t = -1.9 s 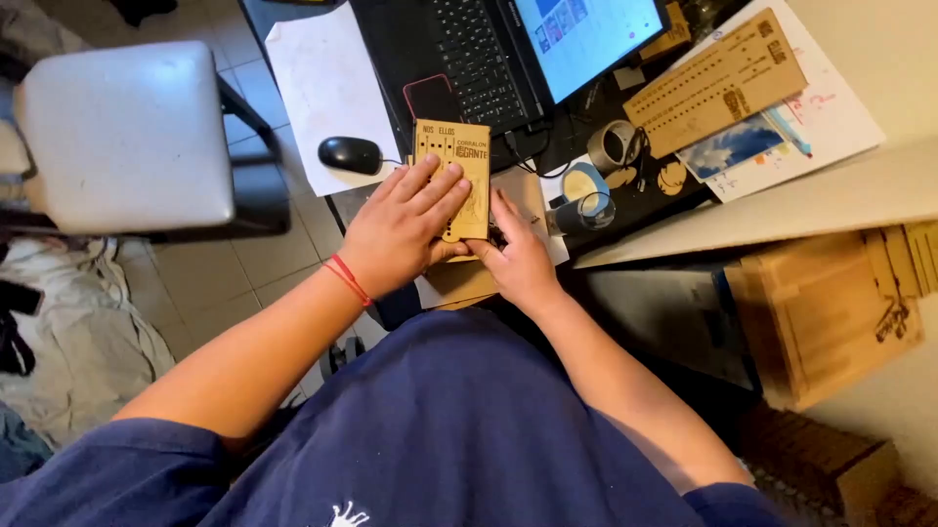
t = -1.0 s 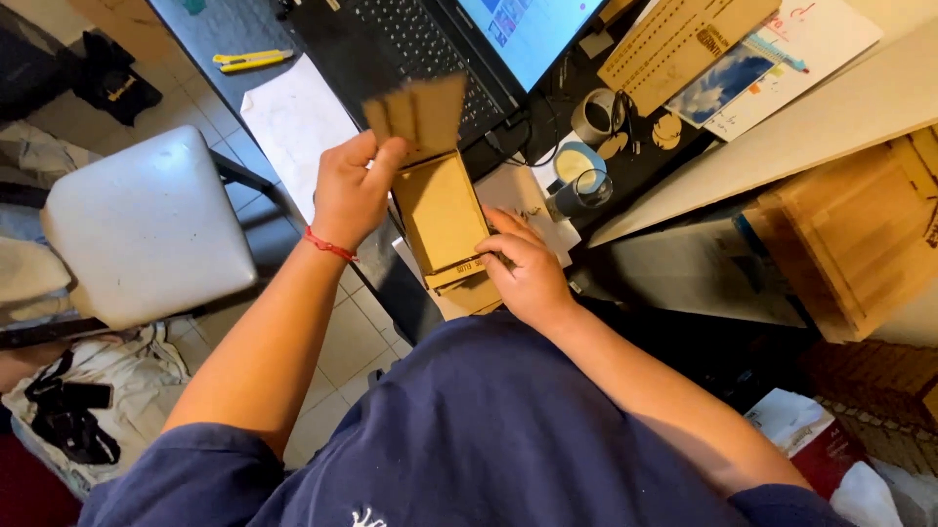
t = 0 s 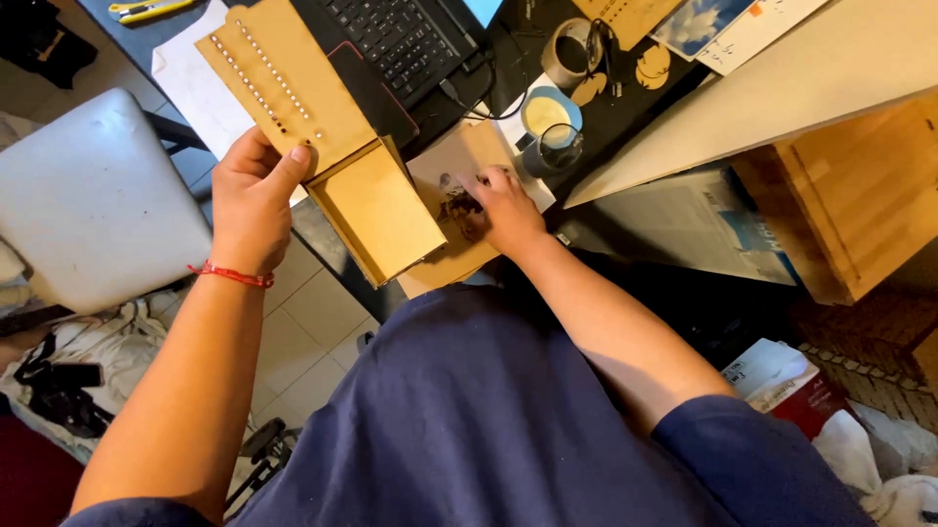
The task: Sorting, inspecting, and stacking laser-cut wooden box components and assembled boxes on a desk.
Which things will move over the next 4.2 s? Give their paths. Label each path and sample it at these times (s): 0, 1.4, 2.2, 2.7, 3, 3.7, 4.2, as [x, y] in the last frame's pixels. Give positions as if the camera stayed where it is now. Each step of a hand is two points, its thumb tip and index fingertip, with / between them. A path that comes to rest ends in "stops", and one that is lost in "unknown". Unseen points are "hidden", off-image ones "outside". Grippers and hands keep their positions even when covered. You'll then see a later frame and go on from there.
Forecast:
engraved wooden box with hinged lid: [369, 202] [359, 219] [353, 219] [331, 230] [330, 235] [346, 232] [358, 241]
bunch of small wooden pegs: [472, 198] [378, 227] [359, 238] stops
left hand: [310, 146]/[304, 129] [302, 161]/[310, 153] [317, 172]/[304, 129] [323, 160]/[307, 141] [351, 162]/[342, 158] [339, 175]/[337, 178] [325, 217]/[340, 169]
right hand: [474, 213]/[462, 179] [420, 214]/[387, 201] [473, 215]/[461, 204] [436, 242]/[423, 203] [433, 242]/[420, 205] [440, 239]/[428, 208] [465, 239]/[458, 223]

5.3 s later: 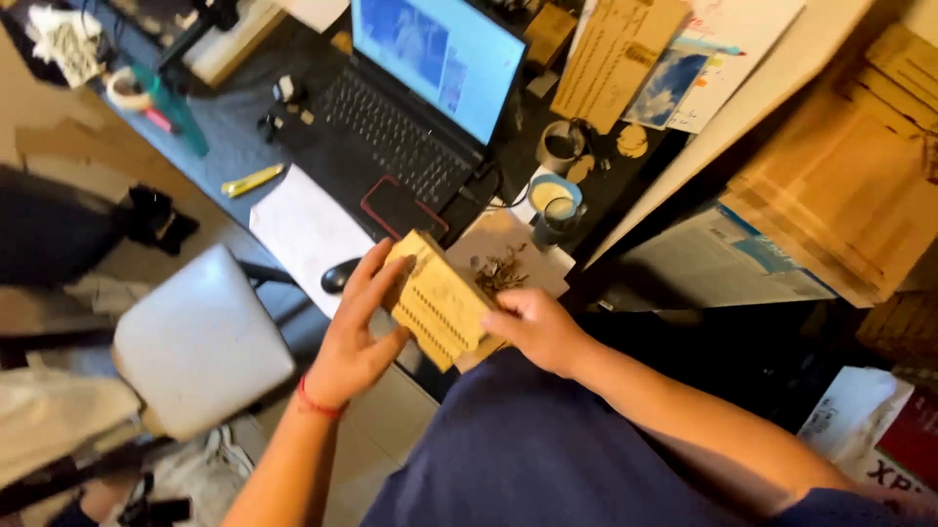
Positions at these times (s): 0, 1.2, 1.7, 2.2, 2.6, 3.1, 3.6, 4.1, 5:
engraved wooden box with hinged lid: [437, 299] outside outside outside outside outside hidden hidden hidden
engraved wooden box with hinged lid: hidden [427, 282] [427, 282] [427, 282] [427, 282] [427, 282] [427, 282] [427, 282] [418, 306]
bunch of small wooden pegs: hidden hidden hidden hidden [728, 280] [696, 291] [645, 303] hidden hidden
left hand: [402, 330]/[404, 258] [803, 270]/[790, 222] [595, 306]/[577, 282] [526, 274]/[519, 260] [499, 268]/[497, 260] [503, 253]/[504, 248] [652, 307]/[666, 285] [456, 326]/[414, 296] [354, 326]/[362, 270]
right hand: [477, 312]/[509, 334] outside outside unknown

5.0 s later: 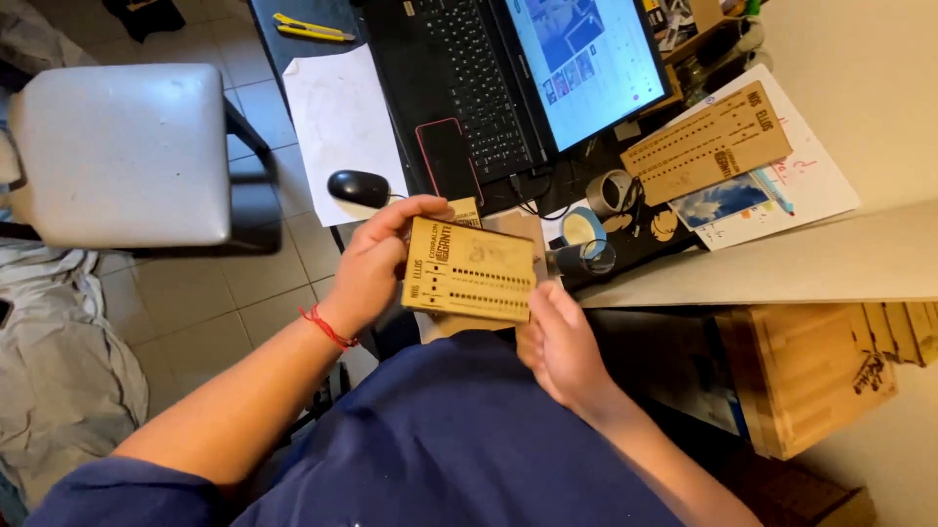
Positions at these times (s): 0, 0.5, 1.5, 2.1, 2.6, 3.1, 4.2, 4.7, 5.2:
engraved wooden box with hinged lid: [469, 271] [491, 355] [527, 324] [479, 361] [484, 354] [497, 356] [495, 321] [526, 348] [672, 424]
left hand: [404, 255]/[442, 207] [481, 272]/[513, 278] [514, 415]/[545, 350] [463, 289]/[483, 263] [477, 267]/[444, 309] [473, 284]/[492, 305] [456, 307]/[458, 212] [456, 406]/[478, 319] [571, 419]/[595, 358]
right hand: [533, 294]/[528, 303] [551, 303]/[476, 333] [583, 335]/[488, 280] [540, 355]/[474, 339] [499, 360]/[477, 380] [628, 335]/[609, 317] [531, 381]/[549, 293] [572, 361]/[614, 287] [697, 433]/[709, 413]

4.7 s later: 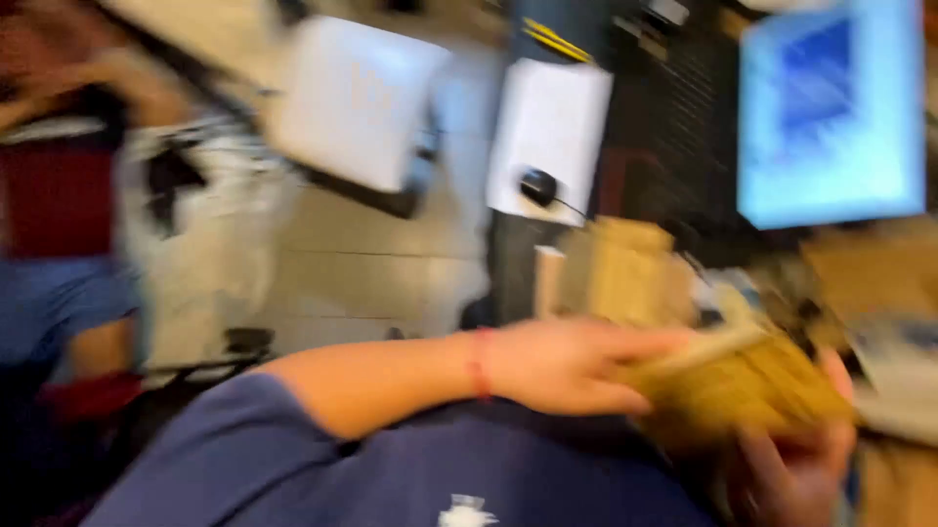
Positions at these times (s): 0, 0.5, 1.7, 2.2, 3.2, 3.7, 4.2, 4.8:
engraved wooden box with hinged lid: [733, 388] outside outside outside outside outside hidden hidden
engraved wooden box with hinged lid: [630, 271] [630, 271] [630, 271] [630, 271] [630, 271] [630, 271] [630, 271] [610, 265]
left hand: [646, 409]/[691, 340] [722, 484]/[758, 437] outside outside outside outside [626, 360]/[659, 323] [613, 329]/[638, 267]
right hand: [747, 426]/[816, 375] outside outside outside outside outside [752, 443]/[744, 423] [622, 316]/[647, 270]

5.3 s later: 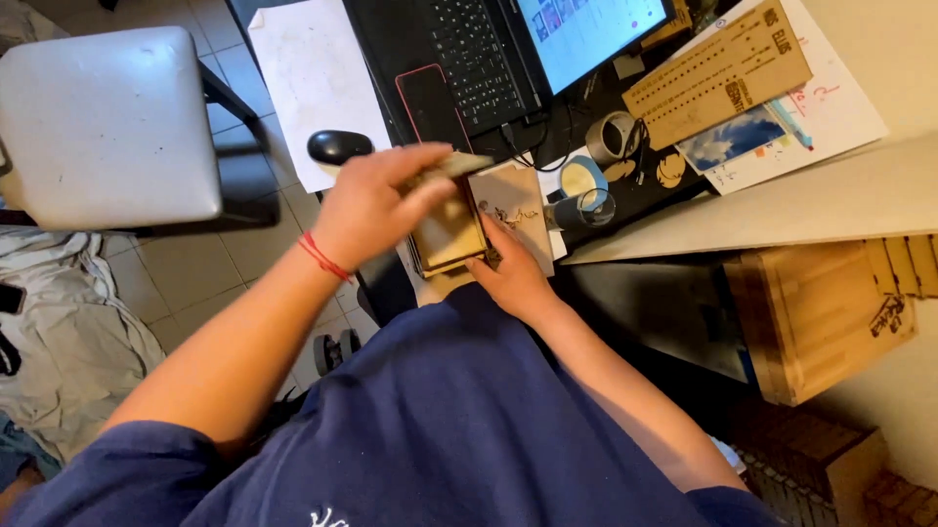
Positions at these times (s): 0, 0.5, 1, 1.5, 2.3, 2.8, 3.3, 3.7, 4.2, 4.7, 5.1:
bunch of small wooden pegs: hidden hidden [511, 227] [517, 237] [523, 238] [522, 240] [465, 229] [450, 210] [450, 210] [450, 210] hidden
left hand: [452, 195]/[451, 160] [413, 166]/[427, 144] [425, 167]/[435, 153] [426, 167]/[436, 152] [424, 160]/[436, 145] [425, 160]/[436, 145] [427, 161]/[440, 144] [424, 158]/[438, 144] [423, 158]/[435, 141] [432, 165]/[443, 142] [433, 252]/[440, 218]
right hand: [472, 257]/[478, 207] [517, 265]/[525, 231] [509, 240]/[510, 230] [521, 247]/[516, 226] [520, 247]/[526, 228] [518, 242]/[530, 246] [473, 238]/[470, 221] [535, 231]/[516, 197] [527, 251]/[521, 238] [480, 221]/[480, 206] [511, 231]/[506, 217]

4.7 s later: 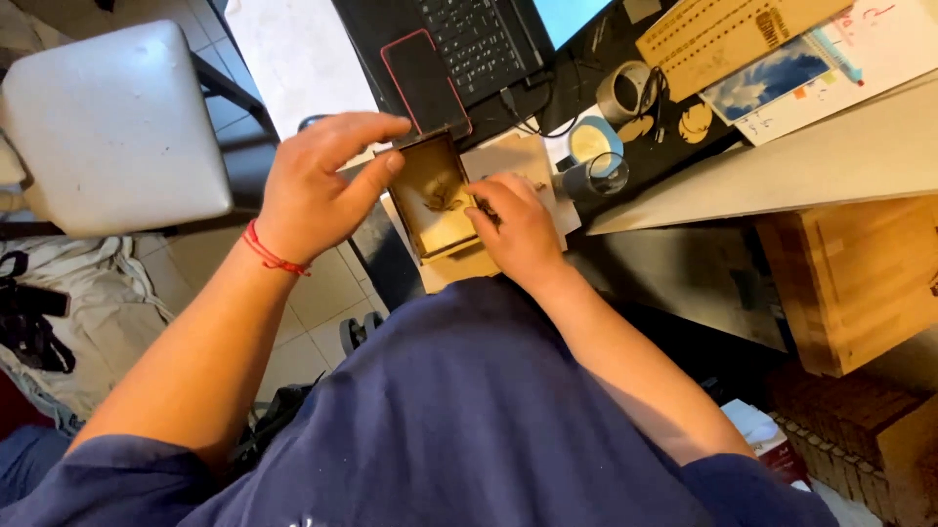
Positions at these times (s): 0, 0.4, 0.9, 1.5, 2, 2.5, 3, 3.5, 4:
engraved wooden box with hinged lid: [435, 193] [426, 193] [432, 192] [467, 191] [453, 199] [443, 192] [432, 197] [436, 310] [441, 338]
engraved wooden box with hinged lid: hidden hidden hidden hidden hidden hidden [449, 264] [478, 319] [488, 350]
left hand: [401, 154]/[409, 126] [418, 246]/[421, 209] [402, 215]/[383, 146] [436, 225]/[427, 157] [427, 219]/[407, 150] [407, 206]/[378, 147] [395, 207]/[363, 146] [430, 315]/[401, 195] [468, 406]/[408, 224]
right hand: [473, 205]/[471, 189] [509, 211]/[503, 197] [485, 224]/[486, 208] [504, 241]/[508, 207] [486, 247]/[494, 203] [493, 207]/[488, 196] [484, 213]/[480, 197] [456, 315]/[460, 221] [470, 352]/[484, 230]

